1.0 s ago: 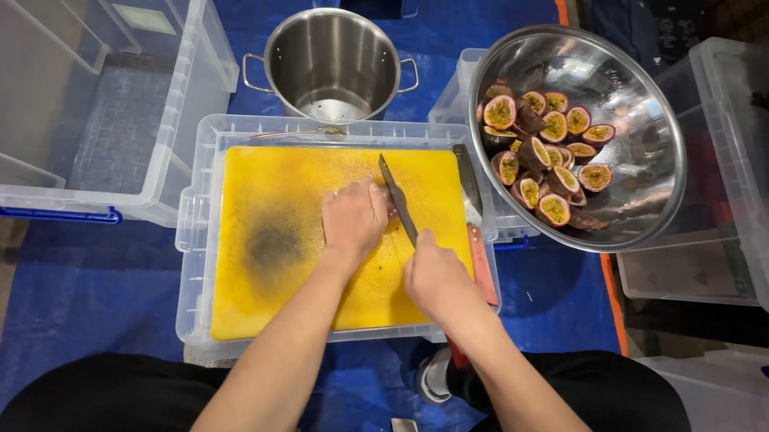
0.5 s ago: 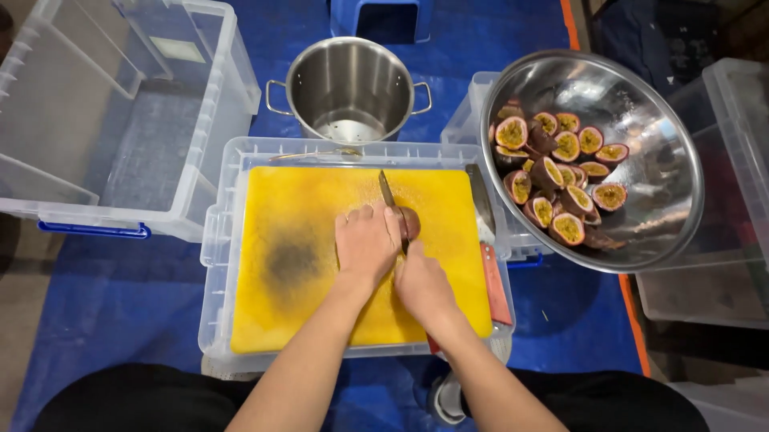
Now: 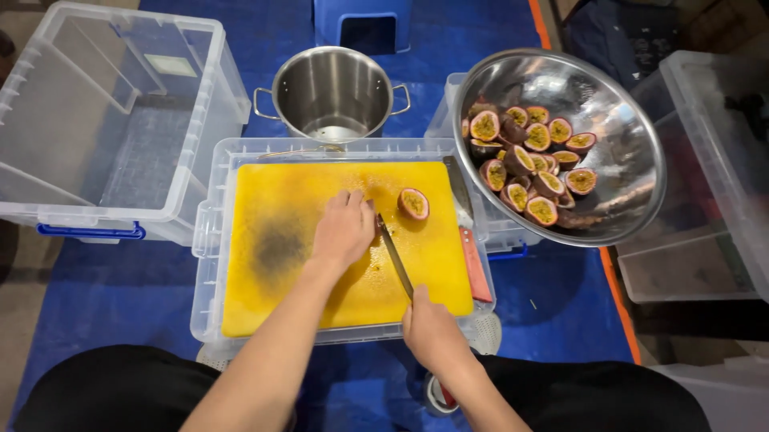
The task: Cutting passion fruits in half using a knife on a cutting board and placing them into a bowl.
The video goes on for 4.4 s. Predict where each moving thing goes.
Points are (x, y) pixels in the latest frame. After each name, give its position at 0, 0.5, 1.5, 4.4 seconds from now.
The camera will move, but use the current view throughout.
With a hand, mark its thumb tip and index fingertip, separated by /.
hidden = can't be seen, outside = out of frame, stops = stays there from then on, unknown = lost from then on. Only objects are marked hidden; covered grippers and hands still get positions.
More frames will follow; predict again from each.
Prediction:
red-handled knife with dark blade: (408, 292) (471, 262) (445, 266) (445, 266)
passion fruit half: (367, 209) (367, 231) (349, 216) hidden
passion fruit half: (413, 205) (413, 205) (428, 197) hidden
left hand: (366, 202)/(364, 202) (377, 257)/(368, 234) (373, 237)/(342, 205) outside
right hand: (411, 306)/(414, 312) (483, 292)/(488, 285) (416, 206)/(446, 165) outside

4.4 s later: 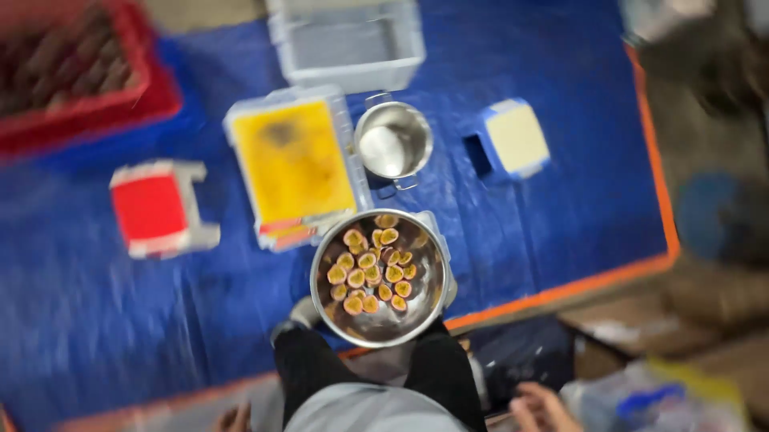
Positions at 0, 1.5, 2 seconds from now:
left hand: (248, 401)/(244, 406) (523, 327)/(515, 332) (518, 284)/(511, 290)
right hand: (517, 402)/(522, 386) (556, 149)/(550, 145) (533, 106)/(526, 102)

